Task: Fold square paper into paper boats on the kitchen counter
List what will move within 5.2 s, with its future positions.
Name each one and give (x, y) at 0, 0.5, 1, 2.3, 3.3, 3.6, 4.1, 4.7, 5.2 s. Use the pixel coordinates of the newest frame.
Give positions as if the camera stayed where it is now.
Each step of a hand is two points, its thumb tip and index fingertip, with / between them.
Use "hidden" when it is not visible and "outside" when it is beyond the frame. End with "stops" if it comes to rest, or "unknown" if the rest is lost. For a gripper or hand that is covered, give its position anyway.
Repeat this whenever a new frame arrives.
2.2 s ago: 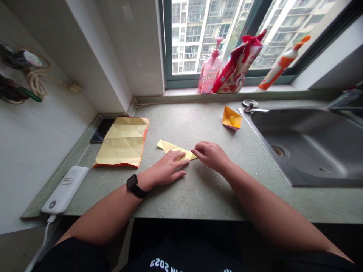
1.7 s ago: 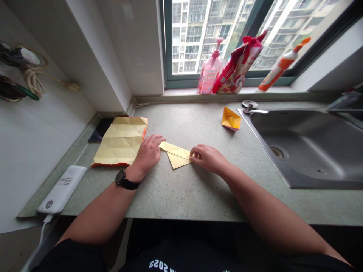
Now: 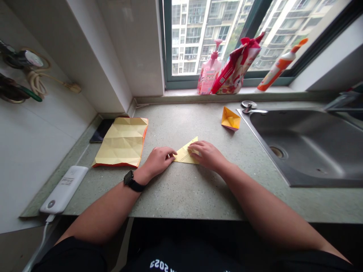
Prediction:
left hand: (174, 158)/(177, 158) (174, 158)/(177, 156) (167, 157)/(173, 161) (172, 159)/(174, 159) (160, 157)/(173, 158) (165, 157)/(172, 159) (171, 159)/(173, 160) stops
right hand: (191, 154)/(187, 152) (183, 168)/(176, 165) (183, 168)/(176, 165) (183, 168)/(177, 165) (175, 174)/(169, 163) (172, 174)/(166, 162) (199, 140)/(194, 141) (194, 148)/(190, 144) (191, 146)/(189, 139)

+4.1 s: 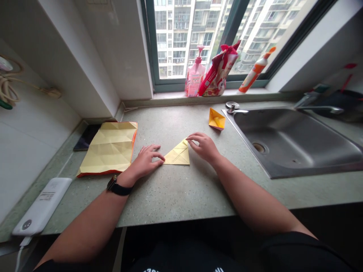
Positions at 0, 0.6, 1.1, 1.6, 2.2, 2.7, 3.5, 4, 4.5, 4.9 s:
pale yellow folded origami paper: (180, 155) (179, 154) (178, 154) (178, 155) (176, 155) (173, 155) (175, 154) (171, 147) stops
left hand: (162, 162)/(165, 162) (163, 162)/(165, 163) (163, 162)/(164, 163) (165, 164)/(164, 163) (166, 168)/(168, 165) (168, 164)/(170, 153) (169, 160)/(174, 154) (163, 152)/(169, 145) (168, 163)/(171, 146) (163, 159)/(159, 141)
right hand: (189, 141)/(185, 142) (185, 149)/(181, 145) (182, 147)/(180, 140) (183, 151)/(180, 145) (180, 165)/(175, 152) (179, 162)/(171, 152) (178, 154)/(174, 142) (179, 149)/(176, 141) (176, 154)/(174, 147) (180, 148)/(177, 149)

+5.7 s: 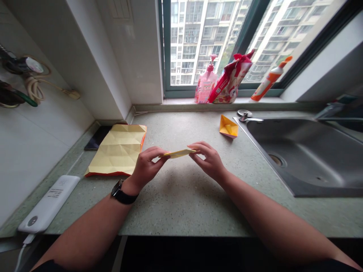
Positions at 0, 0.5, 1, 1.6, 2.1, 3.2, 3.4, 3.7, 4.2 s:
pale yellow folded origami paper: (179, 153) (169, 145) (177, 159) (176, 162) (178, 161) (176, 161) (177, 161) (176, 160) (180, 164)
left hand: (170, 156)/(170, 157) (164, 152)/(158, 156) (180, 173)/(186, 173) (192, 195)/(195, 173) (187, 182)/(197, 170) (179, 167)/(177, 151) (179, 167)/(176, 150) (179, 165)/(175, 148) (179, 166)/(179, 152)
right hand: (190, 153)/(186, 149) (195, 147)/(193, 145) (189, 154)/(184, 151) (180, 166)/(172, 158) (183, 154)/(176, 147) (178, 166)/(176, 152) (178, 166)/(176, 151) (177, 165)/(178, 149) (184, 163)/(184, 149)

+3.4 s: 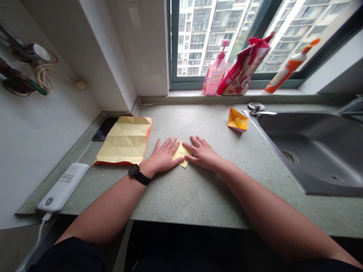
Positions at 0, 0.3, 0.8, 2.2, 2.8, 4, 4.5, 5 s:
pale yellow folded origami paper: (181, 154) (181, 153) (184, 157) (184, 155) (186, 157) (187, 161) stops
left hand: (184, 159)/(181, 142) (184, 157)/(180, 141) (184, 159)/(183, 145) (183, 161)/(185, 161) (180, 161)/(185, 156) (176, 156)/(178, 151) (178, 157)/(185, 153) (177, 160)/(189, 158)
right hand: (182, 158)/(181, 144) (182, 157)/(182, 142) (189, 155)/(189, 142) (191, 160)/(185, 158) (192, 160)/(186, 161) (197, 157)/(191, 149) (196, 155)/(191, 148) (198, 152)/(192, 150)

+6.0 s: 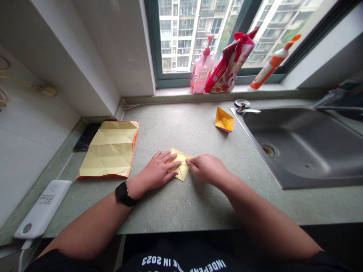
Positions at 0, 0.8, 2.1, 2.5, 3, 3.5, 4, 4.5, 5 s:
left hand: (177, 173)/(182, 164) (177, 171)/(181, 165) (167, 163)/(170, 159) (172, 173)/(177, 167) (172, 171)/(176, 168) (169, 169)/(169, 171) (164, 171)/(164, 173) (167, 173)/(169, 172) (173, 173)/(177, 167)
right hand: (189, 163)/(189, 168) (185, 163)/(182, 168) (185, 163)/(180, 164) (184, 167)/(180, 168) (183, 166)/(179, 167) (192, 163)/(190, 167) (195, 161)/(194, 166) (190, 164)/(190, 170) (183, 166)/(181, 170)

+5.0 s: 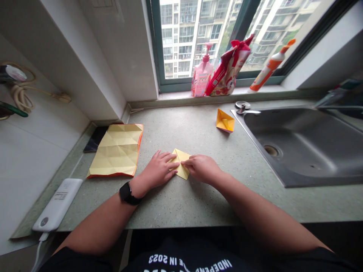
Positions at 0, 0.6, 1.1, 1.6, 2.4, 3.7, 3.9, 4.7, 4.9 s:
left hand: (176, 172)/(180, 167) (171, 167)/(170, 172) (171, 172)/(173, 168) (170, 159)/(168, 152) (168, 160)/(169, 161) (167, 162)/(173, 160) (166, 161)/(174, 162) (173, 163)/(174, 167) (173, 161)/(172, 166)
right hand: (186, 166)/(184, 170) (194, 153)/(188, 150) (190, 157)/(185, 151) (189, 156)/(183, 147) (188, 158)/(182, 156) (186, 162)/(181, 163) (185, 164)/(179, 167) (185, 163)/(184, 165) (185, 162)/(185, 164)

